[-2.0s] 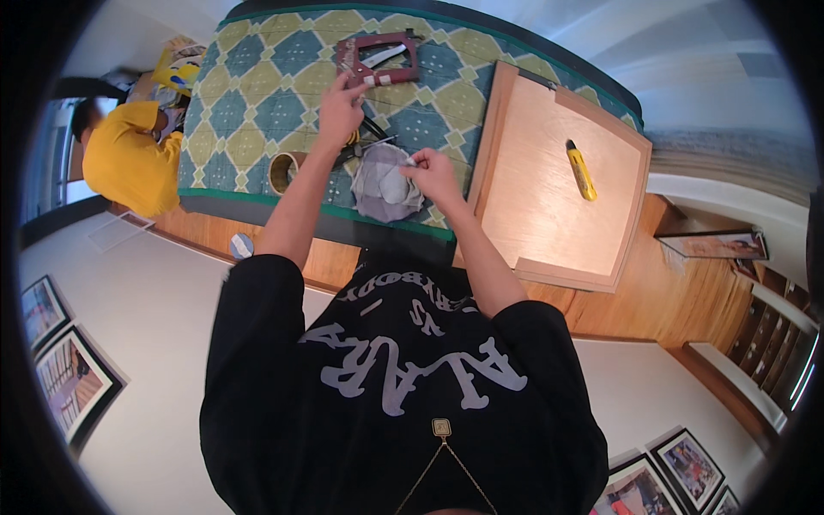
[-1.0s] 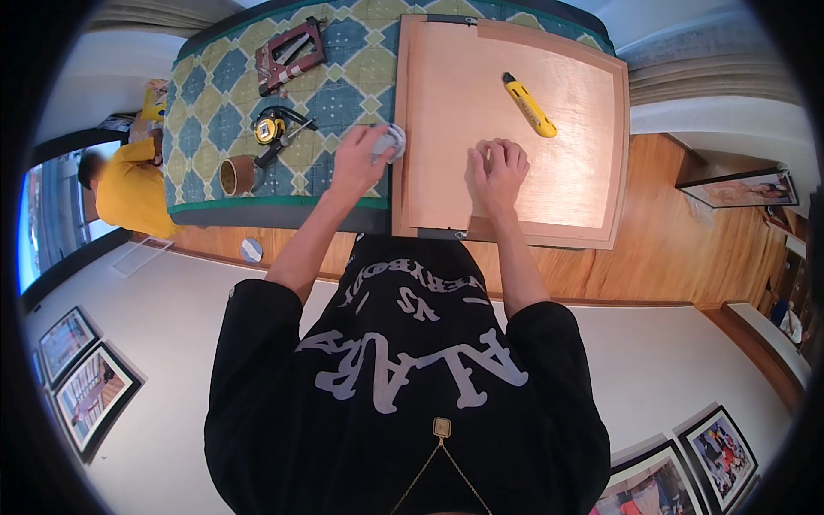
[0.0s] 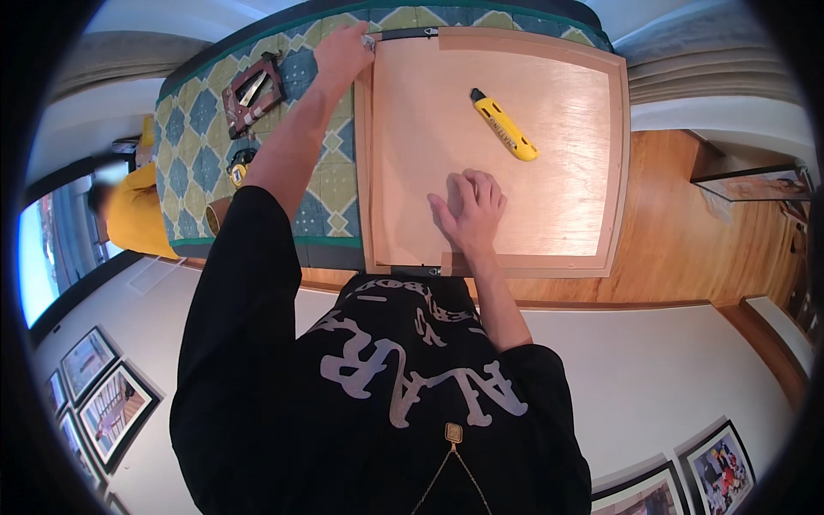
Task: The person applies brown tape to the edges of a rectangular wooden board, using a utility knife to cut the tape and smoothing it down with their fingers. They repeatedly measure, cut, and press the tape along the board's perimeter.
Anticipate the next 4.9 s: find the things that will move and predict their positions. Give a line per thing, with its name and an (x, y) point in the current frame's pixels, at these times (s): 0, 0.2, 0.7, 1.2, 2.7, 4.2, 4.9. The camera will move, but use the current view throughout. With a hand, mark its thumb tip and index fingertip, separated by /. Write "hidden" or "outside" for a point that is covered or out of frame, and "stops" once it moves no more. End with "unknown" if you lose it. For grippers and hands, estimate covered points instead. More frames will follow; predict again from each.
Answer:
wood-backed picture frame: (493, 152) (493, 152) (493, 152) (493, 152) (491, 153) (450, 119) (456, 121)
blue and grey cloth: (368, 42) (367, 50) (378, 250) (370, 58) (404, 106) (293, 161) (268, 160)
yellow utility knife: (505, 125) (505, 125) (505, 125) (505, 125) (510, 116) (429, 109) (575, 196)
left hand: (369, 46)/(365, 30) (372, 57)/(367, 44) (379, 251)/(376, 245) (375, 62)/(369, 52) (411, 104)/(402, 87) (303, 159)/(292, 156) (350, 173)/(327, 153)
right hand: (436, 197)/(456, 177) (437, 190)/(458, 171) (436, 186)/(456, 167) (437, 193)/(455, 175) (493, 247)/(513, 257) (528, 134)/(542, 113) (560, 189)/(573, 196)

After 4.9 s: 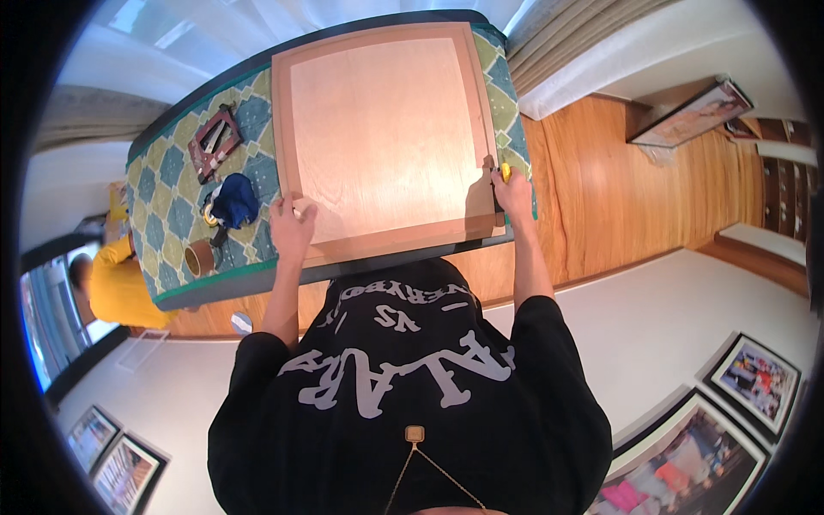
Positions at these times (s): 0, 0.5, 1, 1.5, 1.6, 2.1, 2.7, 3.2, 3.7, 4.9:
wood-backed picture frame: (386, 139) (389, 131) (218, 144) (385, 144) (393, 139) (386, 152) stops
yellow utility knife: (505, 174) (534, 180) (200, 346) (565, 210) (552, 203) (401, 155) (372, 147) stops
roll of brown tape: (200, 256) (200, 256) (200, 256) (200, 256) (200, 256) (195, 252) (330, 243) (491, 251) (512, 238) (501, 244)
left hand: (307, 203)/(284, 190) (299, 199)/(277, 196) (225, 212)/(236, 213) (314, 191)/(295, 186) (339, 196)/(311, 182) (221, 242)/(189, 229) (329, 219)/(337, 212) (477, 199)/(474, 197) (502, 243)/(500, 235) (489, 225)/(485, 221)
right hand: (489, 171)/(504, 175) (509, 169)/(509, 166) (236, 385)/(209, 327) (521, 222)/(521, 197) (521, 202)/(530, 191) (400, 159)/(406, 142) (338, 281)/(343, 251) (491, 250)/(488, 250) (480, 186)/(494, 181) (505, 228)/(501, 227)

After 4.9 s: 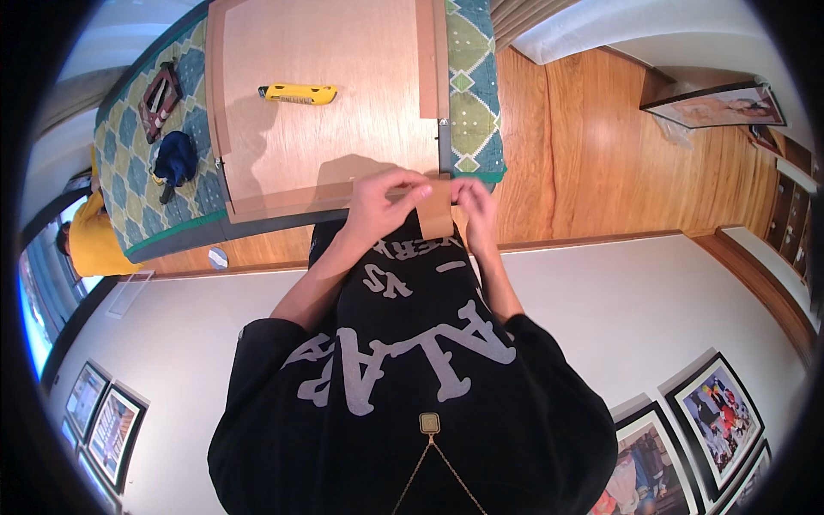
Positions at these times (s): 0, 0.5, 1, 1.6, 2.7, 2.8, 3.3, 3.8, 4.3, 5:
yellow utility knife: (299, 93) (299, 93) (299, 93) (299, 93) (299, 93) (299, 93) (299, 93) (299, 93) (299, 93) (446, 163)
roll of brown tape: (435, 214) (447, 214) (447, 208) (444, 209) (436, 230) (435, 231) (433, 232) (432, 230) (436, 229) (441, 216)
left hand: (426, 188)/(422, 181) (432, 139)/(422, 135) (429, 137)/(420, 134) (431, 135)/(421, 135) (436, 136)/(434, 129) (436, 136)/(434, 129) (441, 161)/(439, 128) (443, 154)/(432, 102) (446, 200)/(397, 145) (429, 197)/(419, 189)
right hand: (453, 190)/(451, 187) (437, 197)/(428, 202) (434, 183)/(428, 196) (433, 183)/(426, 195) (425, 223)/(422, 212) (424, 223)/(420, 211) (418, 222)/(416, 211) (418, 217)/(416, 209) (396, 133)/(407, 109) (450, 162)/(453, 154)

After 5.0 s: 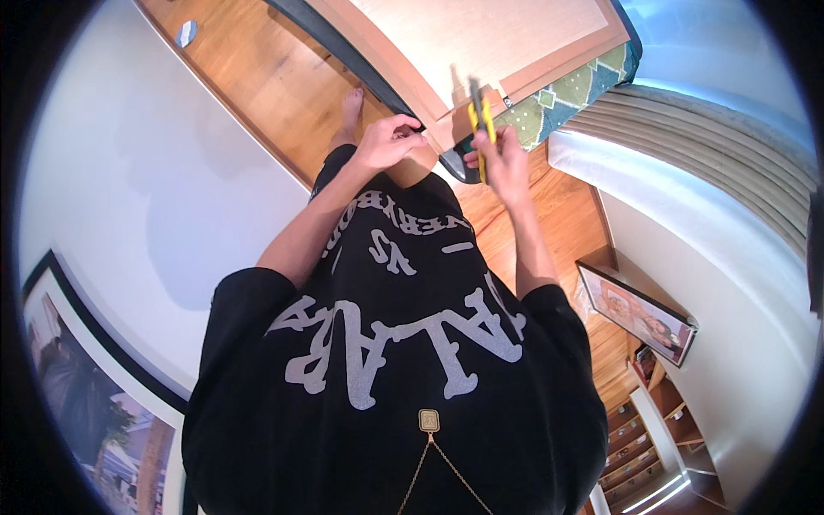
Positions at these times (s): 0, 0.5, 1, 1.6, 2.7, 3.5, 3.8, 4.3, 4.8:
yellow utility knife: (482, 126) (449, 151) (448, 149) (448, 151) (509, 131) (507, 114) (476, 135) (475, 148) (455, 143)
roll of brown tape: (411, 164) (412, 159) (413, 159) (413, 159) (380, 87) (407, 26) stops
left hand: (420, 140)/(417, 128) (424, 138)/(422, 124) (425, 139)/(422, 125) (424, 139)/(422, 123) (405, 115)/(423, 68) (424, 133)/(433, 127) (421, 134)/(431, 127) (414, 113)/(433, 105) (447, 113)/(441, 105)
right hand: (479, 131)/(482, 130) (448, 159)/(455, 141) (446, 154)/(451, 139) (450, 156)/(452, 144) (494, 122)/(514, 118) (482, 110)/(511, 113) (445, 134)/(479, 133) (461, 149)/(472, 140) (451, 151)/(453, 135)

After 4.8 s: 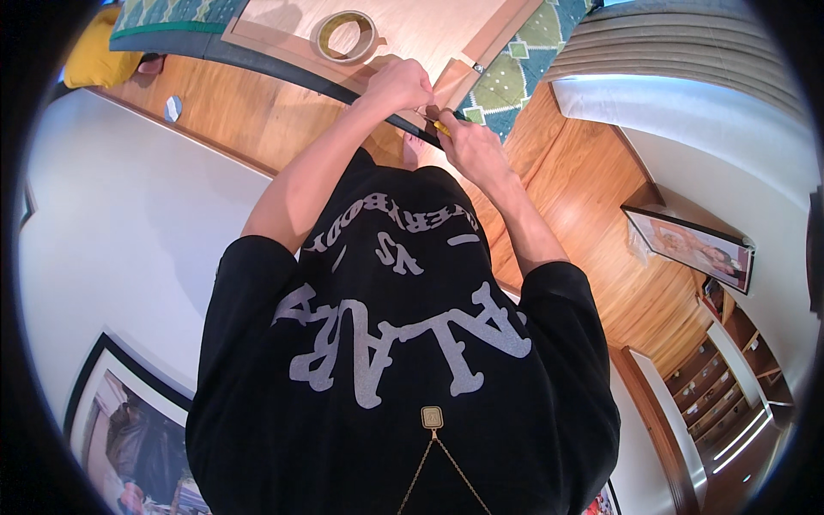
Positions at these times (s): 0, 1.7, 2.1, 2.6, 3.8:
blue and grey cloth: hidden outside (498, 14) (456, 112) (463, 88)
yellow utility knife: (440, 126) outside stops
left hand: (428, 99)/(420, 93) outside (444, 16)/(444, 16) (437, 102)/(426, 100) (432, 87)/(426, 82)
right hand: (442, 134)/(441, 118) outside (500, 41)/(533, 35) (450, 119)/(458, 111) (463, 87)/(469, 83)

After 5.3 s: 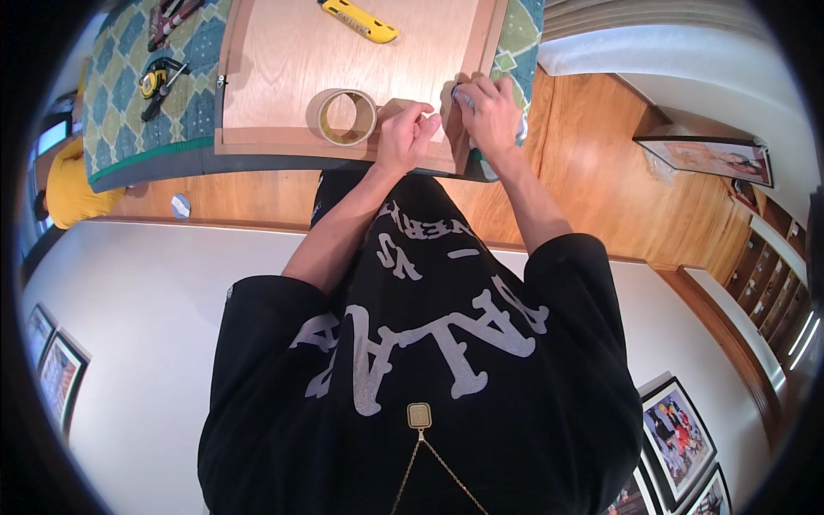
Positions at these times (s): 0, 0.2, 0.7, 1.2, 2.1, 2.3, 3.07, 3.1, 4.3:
blue and grey cloth: (469, 103) (451, 155) (440, 27) (450, 36) stops
roll of brown tape: (346, 117) (346, 117) (348, 112) (254, 154) (241, 177) (240, 181) (239, 184) (239, 184) (224, 175)
left hand: (436, 118)/(429, 114) (438, 117)/(431, 112) (358, 137)/(356, 76) (250, 127)/(259, 128) (233, 92)/(229, 86) (238, 92)/(238, 79) (240, 98)/(246, 88) (241, 98)/(246, 88) (233, 114)/(234, 108)
right hand: (461, 110)/(458, 105) (446, 156)/(444, 151) (430, 20)/(442, 4) (251, 197)/(254, 170) (232, 171)/(244, 177) (232, 169)/(243, 178) (232, 170)/(246, 180) (231, 170)/(246, 180) (214, 167)/(235, 174)

